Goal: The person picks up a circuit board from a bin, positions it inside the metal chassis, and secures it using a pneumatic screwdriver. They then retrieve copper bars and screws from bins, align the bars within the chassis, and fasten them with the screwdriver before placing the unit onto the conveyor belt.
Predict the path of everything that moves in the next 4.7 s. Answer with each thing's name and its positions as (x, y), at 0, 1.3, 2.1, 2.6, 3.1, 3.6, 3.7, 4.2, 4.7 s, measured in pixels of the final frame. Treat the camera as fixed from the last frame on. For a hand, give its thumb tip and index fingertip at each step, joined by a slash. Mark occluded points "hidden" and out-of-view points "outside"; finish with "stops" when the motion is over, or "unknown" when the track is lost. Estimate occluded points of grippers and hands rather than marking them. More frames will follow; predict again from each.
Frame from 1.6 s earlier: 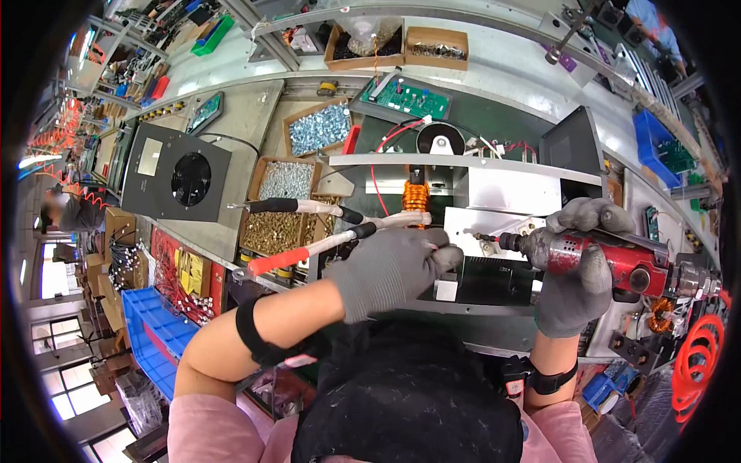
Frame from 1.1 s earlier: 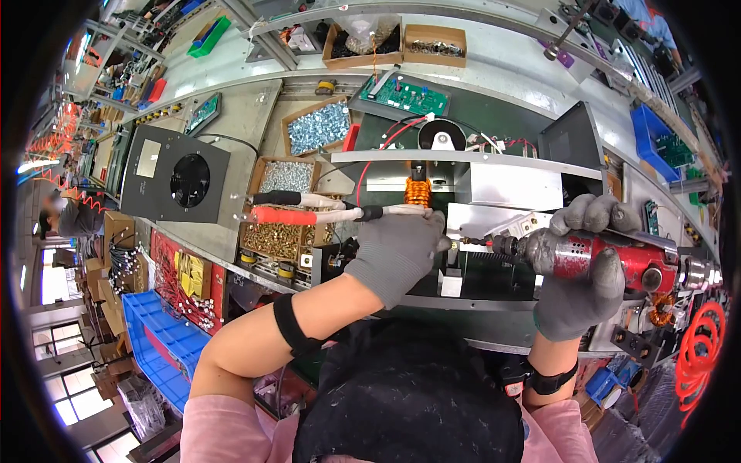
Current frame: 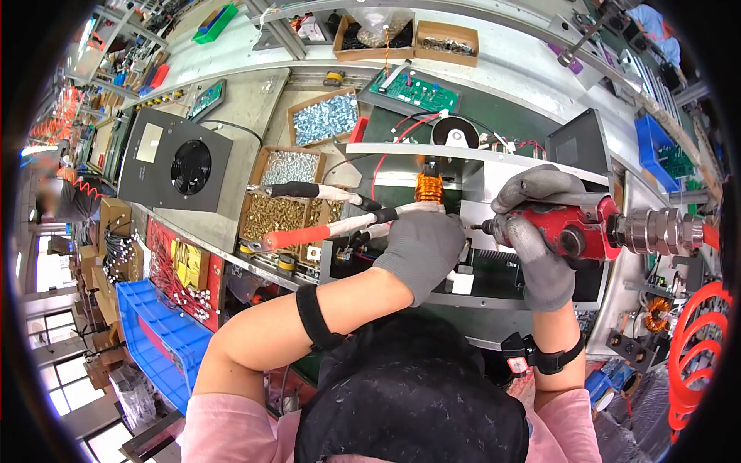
red pneumatic screwdriver: (562, 230) (609, 396) (588, 445) (207, 446) (109, 379) (105, 372) (106, 373) (147, 389) (153, 419)
left hand: (439, 240)/(438, 238) (469, 243)/(468, 245) (430, 282)/(458, 265) (223, 304)/(267, 328) (157, 341)/(161, 341) (179, 311)/(181, 313) (177, 306)/(180, 306) (162, 327)/(163, 323) (183, 313)/(186, 314)
right hand: (503, 226)/(529, 187) (561, 418)/(622, 366) outside/(585, 455) outside/(206, 456) (101, 395)/(87, 379) (94, 390)/(80, 373) (95, 393)/(80, 376) (122, 392)/(117, 371) (133, 451)/(115, 419)

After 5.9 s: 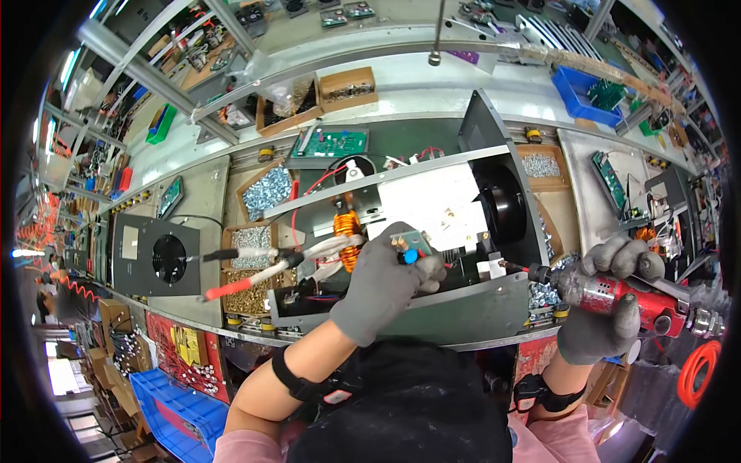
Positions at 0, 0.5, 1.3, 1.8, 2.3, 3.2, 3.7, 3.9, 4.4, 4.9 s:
red pneumatic screwdriver: (619, 301) (571, 200) (527, 194) (521, 193) (510, 188) (515, 197) (525, 199) (526, 201) (519, 204) (515, 198)
small green circuit board: (409, 245) (437, 232) (464, 263) (464, 260) (461, 244) (441, 206) (456, 213) (438, 229) stops
left hand: (435, 260)/(429, 250) (448, 216)/(438, 215) (442, 248)/(453, 222) (442, 250)/(445, 231) (450, 251)/(446, 226) (432, 218)/(426, 205) (456, 226)/(448, 204) (440, 224)/(427, 202) (451, 219)/(438, 220) (352, 265)/(341, 271)
right hand: (628, 305)/(646, 250) (565, 202)/(571, 174) (478, 199)/(484, 174) (474, 193)/(483, 162) (464, 194)/(472, 162) (467, 197)/(478, 174) (480, 202)/(493, 170) (480, 204)/(491, 171) (476, 208)/(485, 175) (480, 196)/(490, 159)

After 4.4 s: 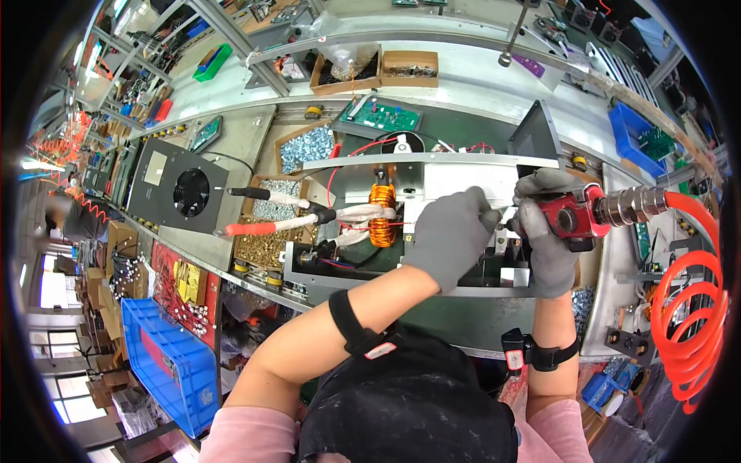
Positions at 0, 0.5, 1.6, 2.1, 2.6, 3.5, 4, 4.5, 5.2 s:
red pneumatic screwdriver: (565, 216) (563, 209) (568, 236) (506, 308) (470, 357) (265, 333) (288, 362) (342, 360) (628, 266)
white lead with red sleeve: (251, 229) (251, 229) (251, 229) (251, 229) (251, 229) (251, 229) (251, 229) (251, 229) (394, 318)
brass screw: hidden hidden hidden hidden hidden (312, 280) (282, 284) (384, 249) (516, 201)
left hand: (492, 215)/(479, 213) (387, 234)/(373, 237) (287, 243)/(291, 237) (304, 256)/(306, 251) (278, 248)/(283, 245) (301, 271)/(313, 287) (313, 263)/(328, 281) (300, 250)/(301, 243) (388, 307)/(385, 288)
right hand: (523, 209)/(539, 179) (531, 198)/(547, 165) (536, 208)/(556, 175) (500, 317)/(555, 238) (460, 380)/(545, 306) (244, 348)/(297, 303) (274, 381)/(295, 348) (306, 389)/(393, 346) (653, 273)/(668, 229)

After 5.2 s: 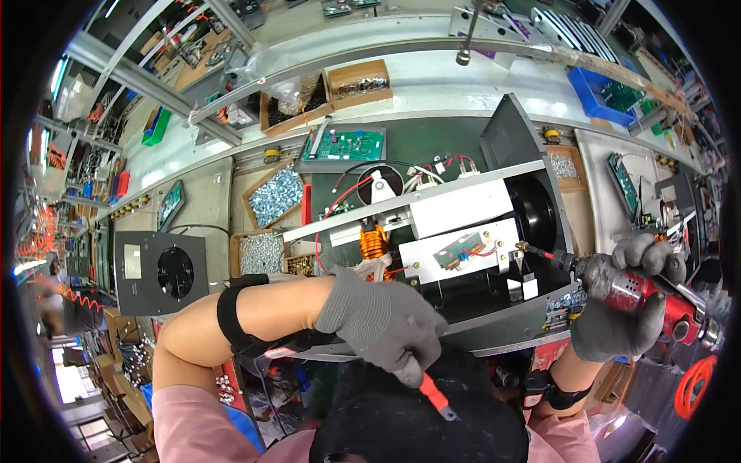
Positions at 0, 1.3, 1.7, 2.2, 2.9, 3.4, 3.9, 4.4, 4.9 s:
red pneumatic screwdriver: (637, 295) (571, 231) (559, 277) (550, 263) (546, 236) (551, 260) (580, 412) (588, 390) (639, 360)
white lead with red sleeve: (431, 391) (450, 226) (450, 235) (461, 234) (458, 243) (443, 243) (443, 243) (443, 243) (454, 232)
brass screw: (522, 247) (470, 224) (461, 227) (462, 223) hidden hidden hidden hidden hidden
brass screw: hidden hidden hidden hidden hidden hidden (458, 285) (459, 285) (486, 295)
left hand: (419, 375)/(409, 355) (415, 229)/(424, 222) (422, 238)/(429, 227) (434, 223)/(432, 222) (436, 209)/(445, 197) (419, 274)/(428, 266) (447, 252)/(462, 281) (456, 248)/(469, 285) (430, 210)/(424, 185)
right hand: (659, 304)/(672, 250) (580, 234)/(586, 217) (536, 305)/(565, 270) (520, 275)/(551, 244) (495, 238)/(509, 199) (509, 253)/(531, 205) (549, 439)/(611, 339) (562, 423)/(610, 324) (643, 387)/(688, 304)

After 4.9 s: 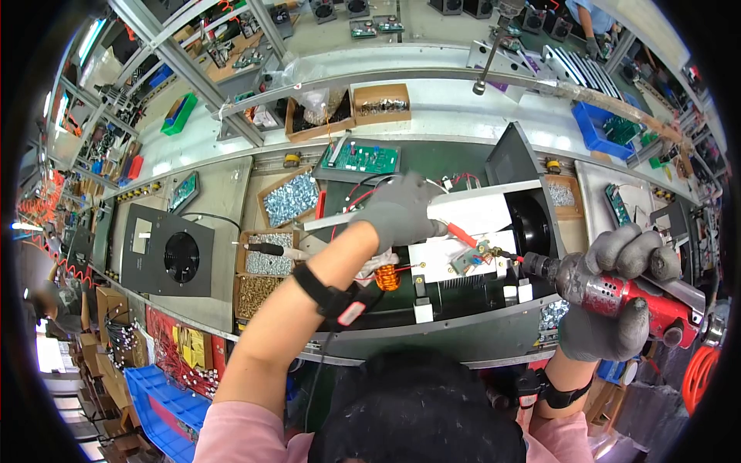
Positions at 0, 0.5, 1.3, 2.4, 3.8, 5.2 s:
red pneumatic screwdriver: (625, 299) (635, 292) (636, 348) (580, 269) (518, 248) (534, 248)
metal chassis with copper coil: (440, 252) (440, 252) (440, 252) (440, 252) (440, 252) (447, 266)
white lead with red sleeve: (461, 235) (469, 221) (472, 226) (472, 226) (475, 231) (491, 230)
white lead with black sleeve: (265, 249) (265, 249) (265, 249) (458, 255) (454, 252) (476, 248)
brass screw: (496, 251) (509, 244) (526, 296) (482, 248) hidden hidden
left hand: (441, 213)/(438, 192) (453, 211)/(438, 189) (481, 285)/(455, 268) (430, 251)/(444, 243) (447, 247)/(467, 229) (460, 249)/(484, 218)
right hand: (634, 320)/(659, 250) (648, 303)/(668, 238) (650, 367)/(672, 313) (574, 274)/(590, 236) (470, 249)/(482, 218) (498, 247)/(517, 218)

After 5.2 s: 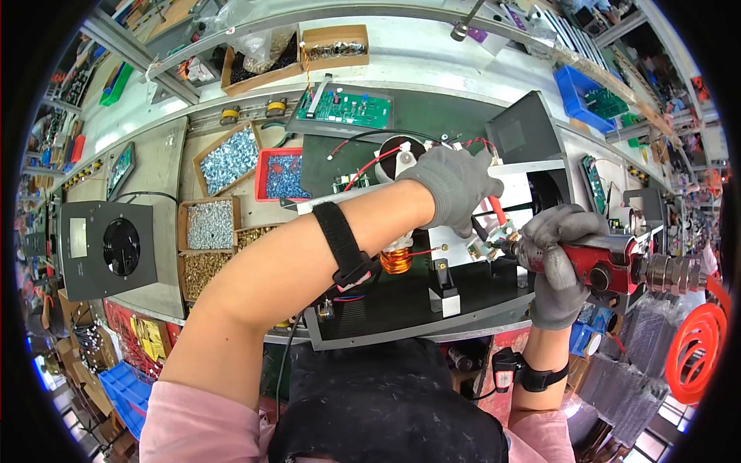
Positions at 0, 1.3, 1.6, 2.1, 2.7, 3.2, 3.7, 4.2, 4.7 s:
red pneumatic screwdriver: (587, 264) (597, 233) (602, 240) (611, 266) (600, 265) (596, 262) (601, 260) (630, 297) (559, 447)
left hand: (462, 230)/(490, 193) (460, 227)/(488, 192) (453, 214)/(483, 192) (463, 227)/(485, 193) (455, 214)/(454, 165) (380, 174)/(381, 145) (299, 188)/(298, 168) (284, 168)/(287, 164) (224, 244)/(245, 233)
right hand: (542, 255)/(567, 219) (564, 218)/(579, 196) (562, 227)/(579, 208) (592, 268)/(605, 222) (570, 258)/(591, 229) (570, 259)/(582, 210) (595, 254)/(615, 216) (628, 292)/(637, 246) outside/(616, 403)

